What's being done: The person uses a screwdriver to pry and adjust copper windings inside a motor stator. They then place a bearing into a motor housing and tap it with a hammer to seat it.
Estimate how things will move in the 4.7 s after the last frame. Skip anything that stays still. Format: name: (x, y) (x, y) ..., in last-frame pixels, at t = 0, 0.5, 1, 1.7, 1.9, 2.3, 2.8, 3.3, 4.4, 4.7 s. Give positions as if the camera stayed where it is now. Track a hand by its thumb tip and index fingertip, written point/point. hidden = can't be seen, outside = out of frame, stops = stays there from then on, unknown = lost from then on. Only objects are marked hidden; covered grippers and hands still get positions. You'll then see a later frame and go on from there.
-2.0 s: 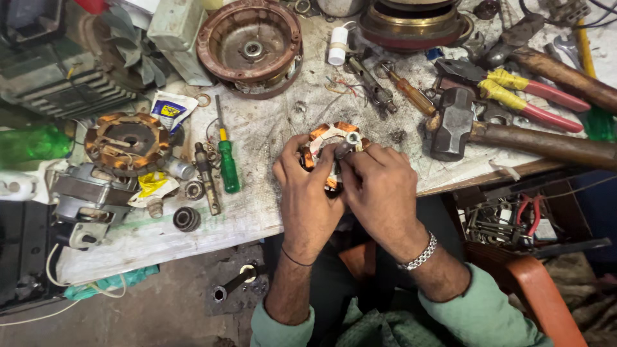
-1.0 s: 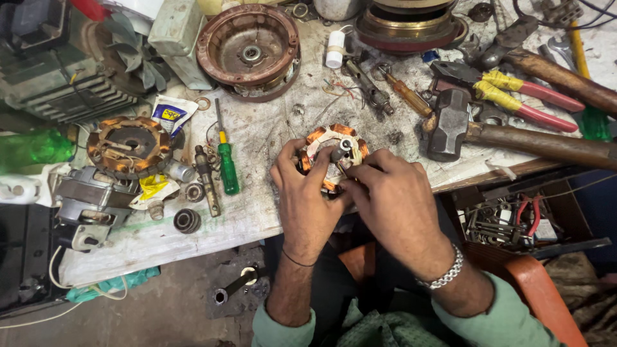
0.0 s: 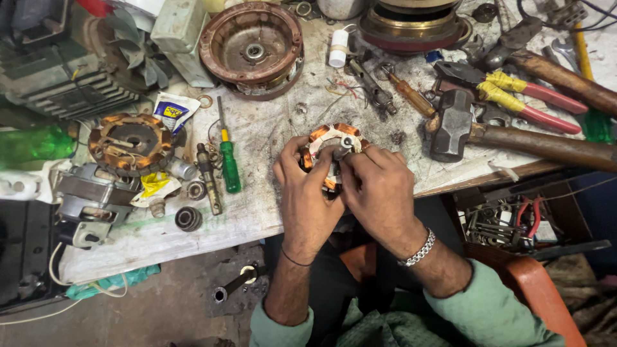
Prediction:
amber-handled screwdriver: (411, 93) (399, 85) (391, 121) (369, 120) (344, 122) (422, 67) (356, 157) (350, 152) stops
left hand: (342, 184)/(334, 148) (344, 183)/(313, 144) (350, 186)/(313, 146) (352, 187)/(316, 144) (353, 186)/(316, 145) (356, 187)/(318, 145) (346, 188)/(316, 146) (348, 186)/(316, 145) stops
right hand: (343, 166)/(349, 163) (415, 106)/(418, 93) (403, 147)/(394, 113) (364, 143)/(366, 107) (341, 149)/(343, 110) (428, 71)/(435, 61) (360, 174)/(355, 151) (360, 172)/(355, 146) (355, 171)/(351, 147) (353, 166)/(350, 145)

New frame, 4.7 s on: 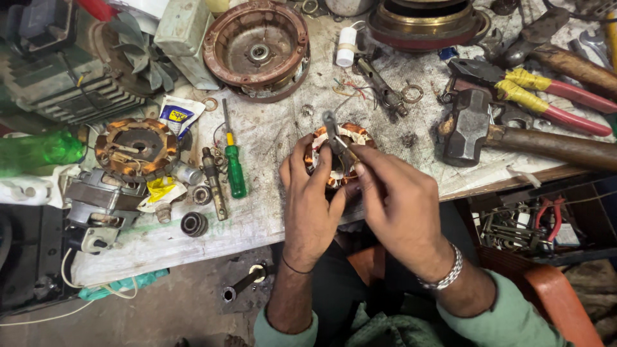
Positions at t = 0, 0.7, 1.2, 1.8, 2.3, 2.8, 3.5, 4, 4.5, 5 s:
amber-handled screwdriver: (354, 157) (355, 155) (350, 154) (348, 155) (355, 161) (438, 100) (409, 98) stops
left hand: (352, 185)/(327, 147) (354, 185)/(326, 148) (353, 187)/(325, 149) (353, 187)/(326, 148) (353, 185)/(325, 151) (364, 184)/(328, 146) (346, 198)/(339, 151) (359, 196)/(336, 152) (341, 187)/(339, 148) (350, 199)/(339, 150)
right hand: (361, 169)/(358, 148) (364, 179)/(359, 155) (363, 180)/(356, 156) (360, 184)/(354, 158) (355, 172)/(351, 151) (429, 109)/(437, 90) (354, 181)/(363, 171) (349, 176)/(359, 173) (357, 177)/(366, 176) (355, 175)/(358, 167)

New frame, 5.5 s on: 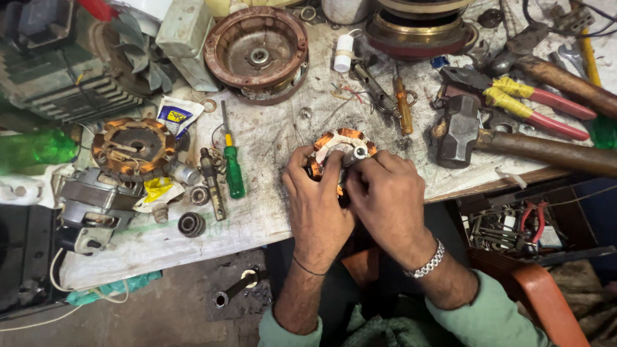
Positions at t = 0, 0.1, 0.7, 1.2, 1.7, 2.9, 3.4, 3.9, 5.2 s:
amber-handled screwdriver: (403, 103) (403, 103) (403, 103) (403, 103) (400, 100) (350, 160) (364, 166) (386, 157) (401, 130)
left hand: (344, 202)/(338, 155) (346, 198)/(338, 153) (342, 201)/(337, 156) (355, 199)/(335, 155) (352, 184)/(319, 149) (350, 186)/(319, 146) (358, 188)/(327, 148) (345, 195)/(325, 154) (349, 201)/(343, 154)
right hand: (351, 177)/(358, 171) (351, 177)/(357, 172) (352, 183)/(360, 175) (349, 176)/(355, 172) (409, 117)/(415, 90) (355, 177)/(357, 160) (359, 177)/(346, 149) (374, 170)/(372, 148) (398, 152)/(381, 149)

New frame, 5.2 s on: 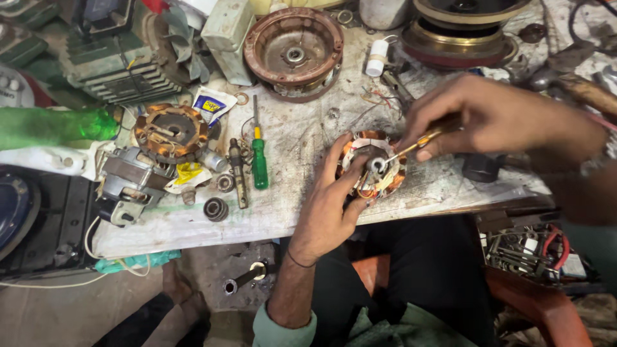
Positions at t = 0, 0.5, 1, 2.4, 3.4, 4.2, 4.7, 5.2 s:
amber-handled screwdriver: (428, 138) (443, 146) (460, 137) (452, 137) (423, 198) (421, 204) (409, 208) (415, 215)
left hand: (367, 204)/(366, 158) (389, 197)/(358, 156) (397, 185)/(357, 147) (404, 188)/(372, 144) (393, 187)/(372, 158) (390, 188)/(368, 155) (390, 188)/(367, 158) (388, 188)/(369, 162)
right hand: (422, 160)/(404, 155) (451, 163)/(440, 142) (452, 153)/(450, 128) (444, 157)/(431, 137) (443, 222)/(436, 202) (434, 220)/(424, 204) (423, 228)/(414, 209) (435, 221)/(413, 211)

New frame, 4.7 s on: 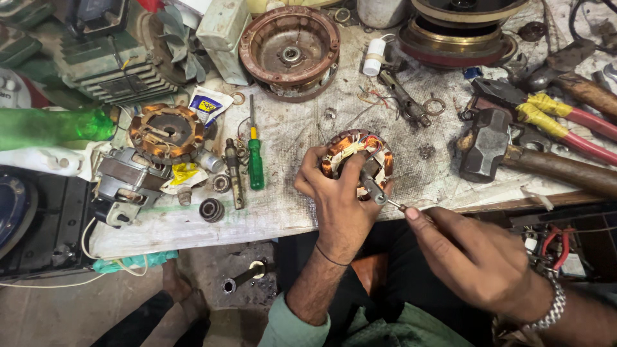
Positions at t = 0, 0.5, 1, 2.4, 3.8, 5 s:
amber-handled screwdriver: (406, 209) (412, 215) (387, 216) (405, 219) (385, 216) (390, 209)
left hand: (388, 188)/(365, 157) (386, 188)/(366, 161) (386, 194)/(358, 161) (386, 189)/(370, 165) (383, 193)/(365, 171) (385, 189)/(368, 166)
right hand: (421, 229)/(411, 210) (433, 222)/(411, 212) (410, 240)/(400, 218) (430, 264)/(416, 223) (415, 267)/(393, 219) (425, 251)/(404, 213)

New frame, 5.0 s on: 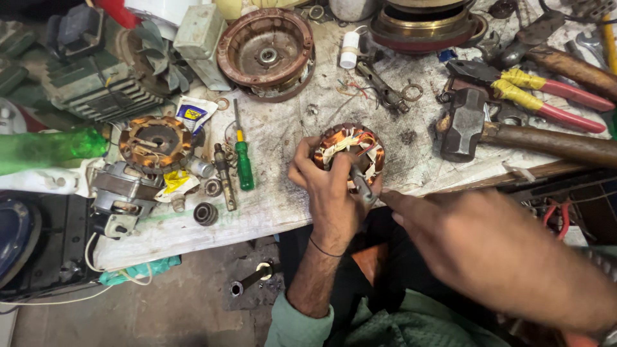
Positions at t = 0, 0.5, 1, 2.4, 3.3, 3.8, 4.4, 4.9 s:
copper-wound stator with steel shaft: (350, 157) (350, 158) (354, 157) (370, 154) (377, 157) (374, 152) (363, 152) (365, 150)
amber-handled screwdriver: (382, 198) (415, 196) (400, 178) (409, 147) (405, 176) (417, 137) (378, 146) (369, 145)
left hand: (377, 179)/(356, 157) (378, 183)/(356, 162) (376, 188)/(357, 164) (386, 190)/(371, 159) (388, 190)/(380, 169) (381, 193)/(366, 136) (372, 188)/(344, 123) (368, 188)/(346, 123)
right hand: (418, 235)/(396, 200) (413, 189)/(390, 196) (432, 189)/(413, 175) (421, 162)/(396, 154) (426, 183)/(409, 179) (417, 152)/(405, 133) (391, 168)/(384, 144) (381, 173)/(379, 147)

